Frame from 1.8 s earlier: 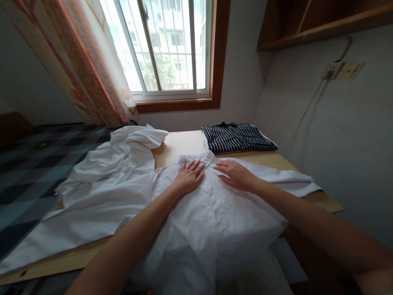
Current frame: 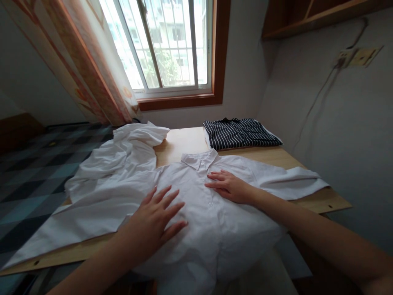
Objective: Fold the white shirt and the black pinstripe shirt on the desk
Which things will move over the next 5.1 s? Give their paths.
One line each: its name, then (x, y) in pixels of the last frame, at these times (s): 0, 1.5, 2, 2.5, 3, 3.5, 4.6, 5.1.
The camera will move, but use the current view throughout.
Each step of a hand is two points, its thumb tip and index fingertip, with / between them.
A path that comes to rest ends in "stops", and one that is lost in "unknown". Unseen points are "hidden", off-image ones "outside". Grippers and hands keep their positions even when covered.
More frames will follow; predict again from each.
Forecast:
left hand: (183, 222)/(188, 206) (197, 165)/(200, 162) (194, 159)/(196, 154) (197, 166)/(201, 164) (198, 165)/(199, 164) (199, 167)/(203, 163) (201, 165)/(202, 166) (200, 163)/(201, 166)
right hand: (216, 189)/(205, 187) (208, 161)/(205, 161) (214, 153)/(214, 152) (214, 154)/(215, 153) (210, 160)/(207, 159) (200, 163)/(207, 166) (208, 165)/(205, 164) (208, 166)/(204, 165)

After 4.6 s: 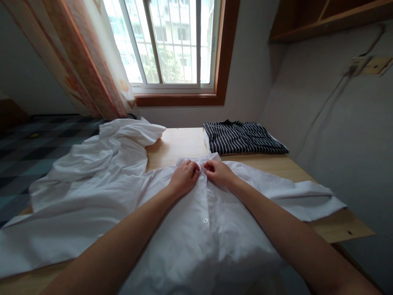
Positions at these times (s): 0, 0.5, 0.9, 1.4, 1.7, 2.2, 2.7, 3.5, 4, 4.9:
right hand: (207, 172)/(203, 171) (206, 174)/(202, 172) (206, 172)/(202, 171) (205, 171)/(201, 169) (205, 170)/(201, 169) (201, 169)/(198, 170) (202, 169)/(198, 169) (200, 167)/(199, 169) (201, 166)/(201, 171) (204, 166)/(205, 166)

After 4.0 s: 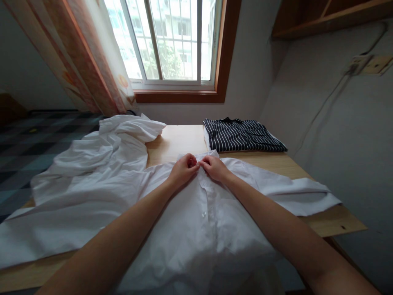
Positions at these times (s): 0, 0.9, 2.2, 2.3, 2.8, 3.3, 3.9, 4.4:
left hand: (200, 165)/(196, 165) (196, 175)/(193, 169) (193, 169)/(197, 168) (193, 169)/(198, 167) (193, 170)/(197, 165) (193, 170)/(198, 163) (194, 171)/(201, 164) (187, 167)/(181, 155)
right hand: (200, 162)/(200, 167) (204, 163)/(205, 163) (208, 164)/(202, 165) (207, 166)/(201, 168) (203, 172)/(202, 167) (206, 167)/(206, 170) (207, 167)/(205, 169) (226, 157)/(225, 153)

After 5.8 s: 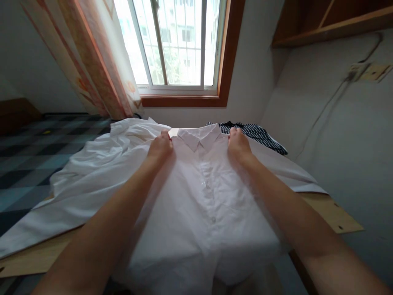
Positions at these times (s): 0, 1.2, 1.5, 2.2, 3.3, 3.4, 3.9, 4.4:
left hand: (169, 140)/(168, 136) (193, 163)/(195, 162) (193, 164)/(197, 163) (196, 164)/(200, 164) (198, 165)/(196, 168) (198, 165)/(195, 169) (198, 165)/(195, 171) (197, 160)/(192, 170)
right hand: (233, 137)/(229, 135) (202, 164)/(202, 166) (198, 169)/(201, 165) (205, 166)/(203, 166) (202, 165)/(199, 165) stops

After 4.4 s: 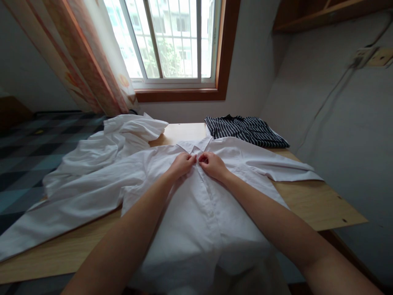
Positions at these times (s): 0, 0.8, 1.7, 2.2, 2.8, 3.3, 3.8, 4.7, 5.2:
left hand: (197, 157)/(191, 167) (194, 160)/(194, 166) (195, 162)/(193, 168) (189, 155)/(194, 152) (193, 159)/(198, 152) (199, 159)/(199, 152) (201, 160)/(199, 151) (201, 164)/(201, 154) (204, 168)/(201, 155)
right hand: (201, 162)/(198, 162) (198, 159)/(199, 163) (198, 158)/(197, 161) (205, 154)/(202, 159) (207, 161)/(208, 165) (204, 163)/(204, 160) (208, 169)/(209, 158) (209, 153)/(209, 146) (225, 147)/(225, 141)

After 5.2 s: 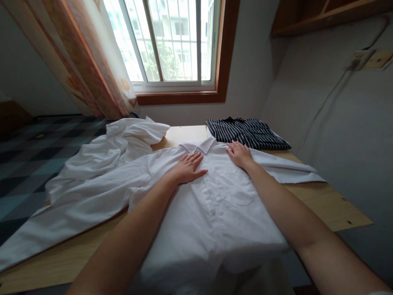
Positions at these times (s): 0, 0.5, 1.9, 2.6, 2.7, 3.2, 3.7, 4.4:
white button-up shirt: (210, 201) (210, 201) (208, 190) (210, 194) stops
left hand: (207, 171)/(204, 157) (188, 161)/(185, 155) unknown
right hand: (227, 149)/(227, 143) (227, 149)/(227, 143) (241, 123)/(239, 121) (222, 141)/(218, 133) (216, 144)/(212, 140) (198, 159)/(201, 158) (200, 162)/(201, 161) (209, 152)/(210, 153)

